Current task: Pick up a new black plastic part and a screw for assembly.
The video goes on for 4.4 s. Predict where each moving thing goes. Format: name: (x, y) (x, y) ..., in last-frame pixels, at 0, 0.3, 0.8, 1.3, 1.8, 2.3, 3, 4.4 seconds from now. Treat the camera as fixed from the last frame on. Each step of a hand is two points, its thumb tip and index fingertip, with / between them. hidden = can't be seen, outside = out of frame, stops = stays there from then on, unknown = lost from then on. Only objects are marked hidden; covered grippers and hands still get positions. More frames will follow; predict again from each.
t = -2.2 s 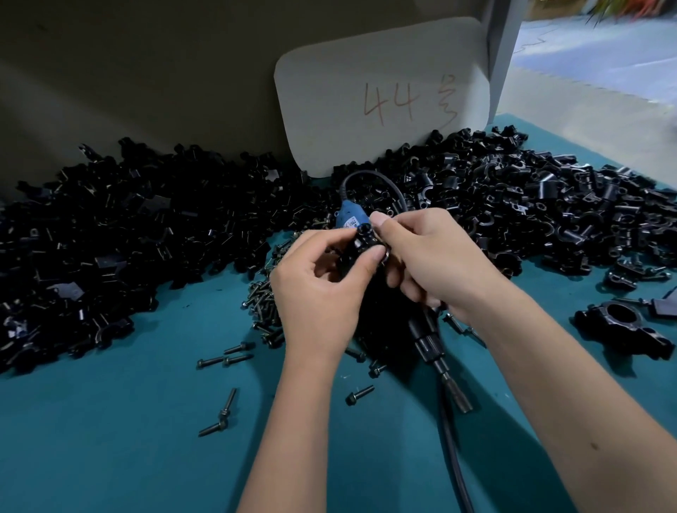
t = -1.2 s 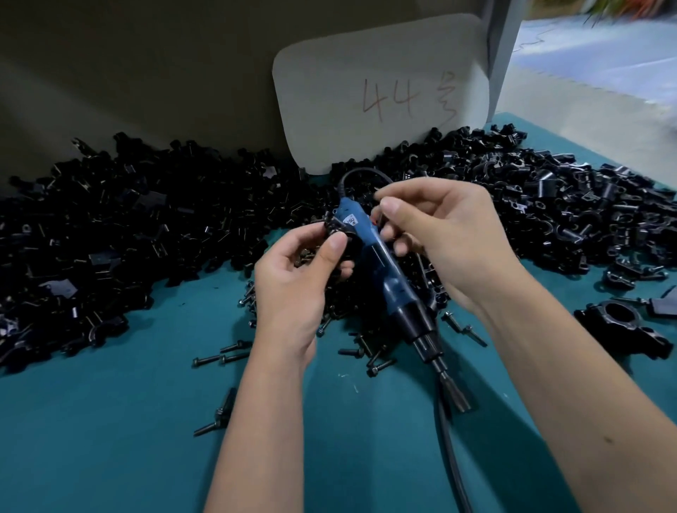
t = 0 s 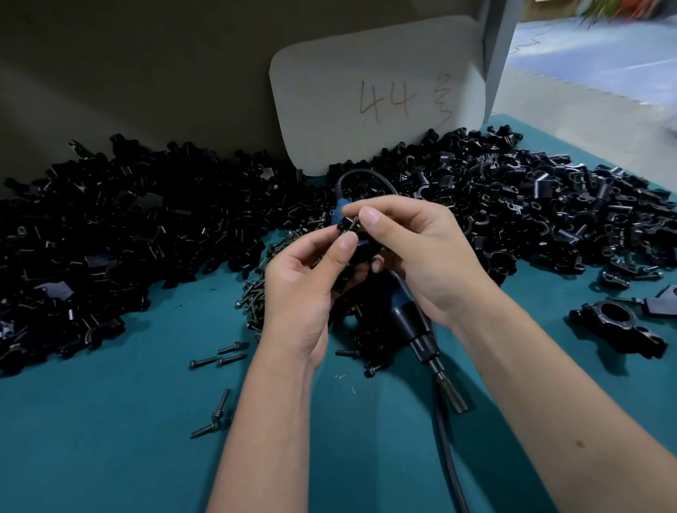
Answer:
black plastic clamp: (355, 245) (357, 247) (362, 249) (349, 247) (301, 250) (315, 251) (343, 251) (336, 243)
metal screw: (353, 221) (350, 222) (353, 222) (342, 226) (289, 225) hidden hidden hidden
metal screw: hidden hidden hidden hidden hidden (354, 270) (359, 237) (344, 220)
left hand: (355, 238)/(355, 227) (353, 240)/(360, 229) (359, 239)/(364, 229) (354, 237)/(344, 227) (296, 236)/(295, 240) (333, 250)/(319, 242) (362, 262)/(344, 239) (353, 253)/(339, 227)
right hand: (361, 215)/(346, 217) (355, 216)/(346, 215) (358, 213)/(356, 222) (340, 205)/(358, 236) (345, 363)/(352, 332) (349, 266)/(364, 272) (357, 229)/(371, 237) (339, 218)/(358, 225)

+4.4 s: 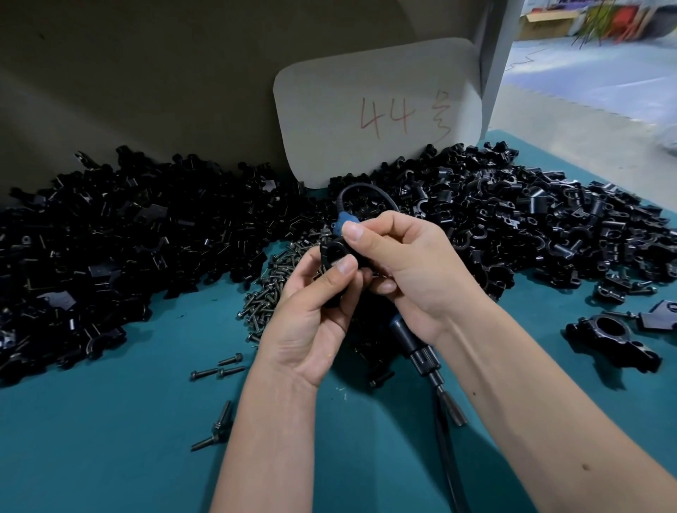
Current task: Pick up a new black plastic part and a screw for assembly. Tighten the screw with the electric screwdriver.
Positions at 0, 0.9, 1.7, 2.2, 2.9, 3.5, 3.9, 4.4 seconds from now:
blue electric screwdriver: (394, 315) (394, 315) (368, 264) (421, 224) (519, 187) (517, 191) (514, 197) (509, 199)
black plastic clamp: (338, 257) (330, 255) (315, 280) (319, 289) (330, 278) (346, 287) stops
left hand: (355, 266)/(341, 240) (343, 269)/(328, 242) (310, 248)/(322, 280) (321, 257)/(320, 283) (356, 271)/(341, 297) (370, 281)/(347, 305) (370, 284)/(354, 303) (364, 293)/(353, 304)
right hand: (342, 233)/(361, 240) (339, 233)/(333, 238) (357, 249)/(382, 249) (408, 172)/(406, 188) (518, 104)/(514, 144) (505, 134)/(525, 160) (499, 139)/(527, 165) (493, 143)/(520, 170)

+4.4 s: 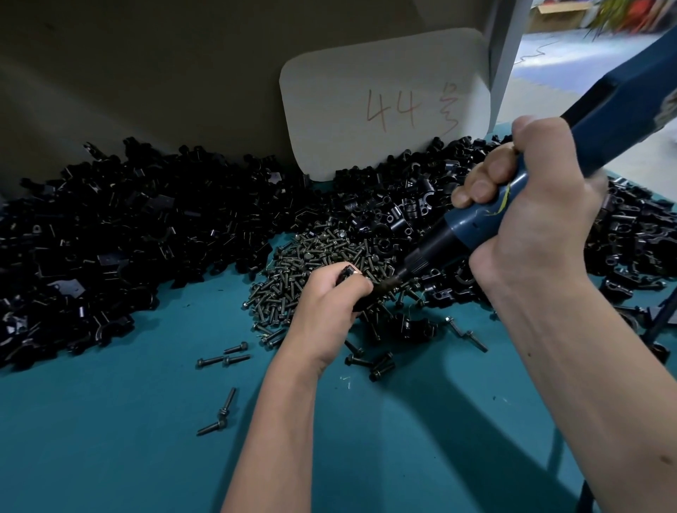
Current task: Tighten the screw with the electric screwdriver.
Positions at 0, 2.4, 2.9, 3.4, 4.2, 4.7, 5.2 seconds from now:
blue electric screwdriver: (518, 185) (525, 202) (510, 218) (490, 234) stops
black plastic clamp: (351, 279) (356, 283) (343, 287) (337, 285) (342, 286) stops
left hand: (369, 284)/(358, 295) (382, 281)/(358, 300) (365, 290)/(349, 299) (349, 292)/(327, 295) (354, 287)/(333, 296) stops
right hand: (502, 132)/(529, 158) (564, 122)/(547, 165) (524, 151)/(520, 185) (492, 191)/(498, 207) (499, 191)/(504, 215) stops

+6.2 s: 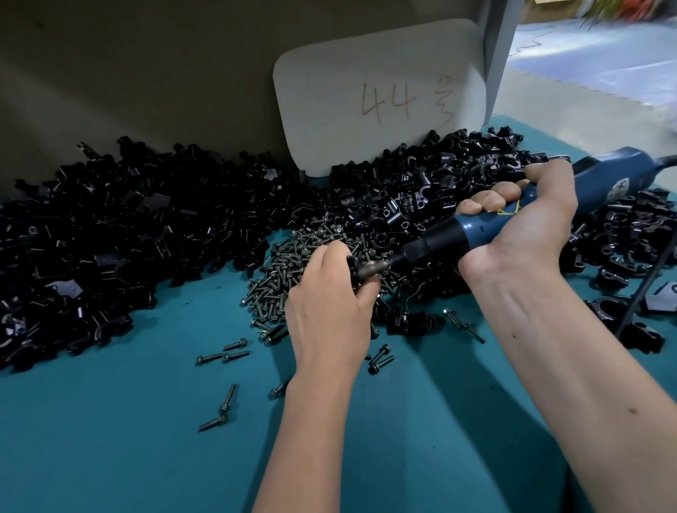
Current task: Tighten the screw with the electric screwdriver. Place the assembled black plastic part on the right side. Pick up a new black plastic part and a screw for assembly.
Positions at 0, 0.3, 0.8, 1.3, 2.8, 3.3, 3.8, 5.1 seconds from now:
blue electric screwdriver: (505, 216) (509, 216) (517, 191) (511, 203) (410, 276) stops
black plastic clamp: (353, 272) (357, 273) (360, 287) (297, 267) (620, 272) (675, 329) (667, 320) (667, 320)
black plastic clamp cap: (418, 323) (418, 323) (418, 323) (418, 323) (418, 323) (418, 323) (412, 327) (392, 422)
left hand: (366, 275)/(346, 280) (371, 275)/(348, 283) (383, 287)/(361, 307) (315, 252)/(304, 282) (591, 280)/(590, 274) (627, 330)/(651, 314) (359, 270)/(387, 264) (246, 253)/(237, 226)
right hand: (512, 171)/(519, 192) (521, 169)/(528, 192) (546, 107)/(530, 145) (580, 120)/(530, 167) (580, 219)/(577, 250) (673, 230)/(661, 238) (432, 337)/(438, 311) (364, 441)/(357, 382)

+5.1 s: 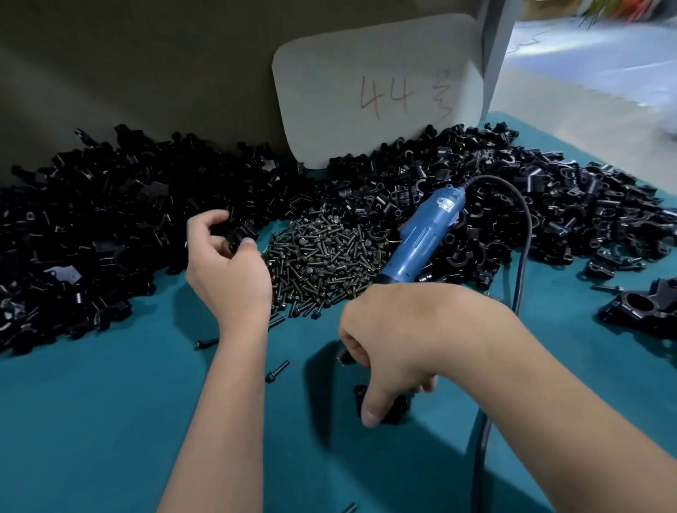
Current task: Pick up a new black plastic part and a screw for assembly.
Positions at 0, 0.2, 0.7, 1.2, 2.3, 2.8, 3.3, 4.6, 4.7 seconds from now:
black plastic clamp half: (241, 235) (264, 217) (319, 239) (326, 230) (337, 235) (354, 238) (358, 231) stops
black plastic clamp cap: (385, 405) (386, 402) (409, 197) (395, 207) (384, 223) (371, 226) stops
metal screw: hidden hidden (445, 307) (445, 307) (445, 307) (445, 307) (445, 307) (368, 199) (369, 198)
left hand: (245, 241)/(236, 215) (268, 222)/(272, 208) (300, 211)/(343, 218) (345, 234)/(357, 210) (349, 221)/(342, 219) (365, 237)/(360, 213) (350, 227)/(365, 230) (368, 230)/(376, 216) (367, 229)/(375, 213)
right hand: (358, 420)/(353, 366) (375, 408)/(380, 376) (394, 215)/(410, 202) (404, 199)/(372, 193) (384, 202)/(382, 212) (374, 242)/(371, 230) (447, 300)/(463, 296) (373, 203)/(368, 198) (377, 202)/(369, 196)

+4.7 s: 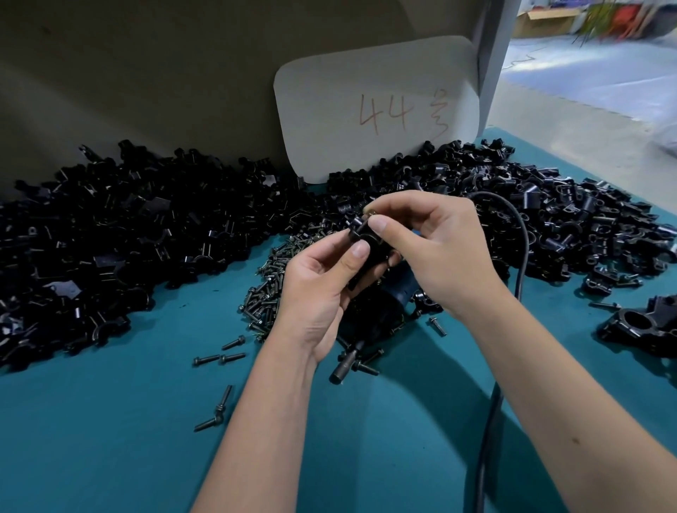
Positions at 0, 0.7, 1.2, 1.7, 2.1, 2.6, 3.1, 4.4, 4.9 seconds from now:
black plastic clamp half: (360, 252) (361, 254) (362, 257) (364, 259) (372, 259) (370, 257) (351, 250) (347, 254) (353, 255)
black plastic clamp cap: (370, 239) (373, 241) (375, 250) (376, 248) (381, 246) (380, 244) (359, 236) stops
metal screw: (367, 217) (367, 220) (368, 235) (375, 230) (377, 228) (379, 225) hidden hidden hidden
metal screw: (436, 326) (436, 326) (436, 326) (436, 326) (436, 326) (436, 326) (439, 327) (384, 235) (382, 233)
left hand: (366, 246)/(373, 231) (361, 247)/(368, 236) (368, 253)/(362, 234) (371, 253)/(362, 235) (380, 257)/(377, 240) (378, 255)/(373, 238) (344, 236)/(355, 240) (367, 252)/(351, 239) (372, 259)/(355, 242)
right hand: (375, 220)/(368, 214) (377, 221)/(369, 216) (371, 231)/(385, 251) (378, 226)/(395, 259) (377, 211)/(398, 258) (380, 226)/(408, 257) (421, 324)/(456, 313) (391, 227)/(386, 232) (391, 231)/(384, 236)

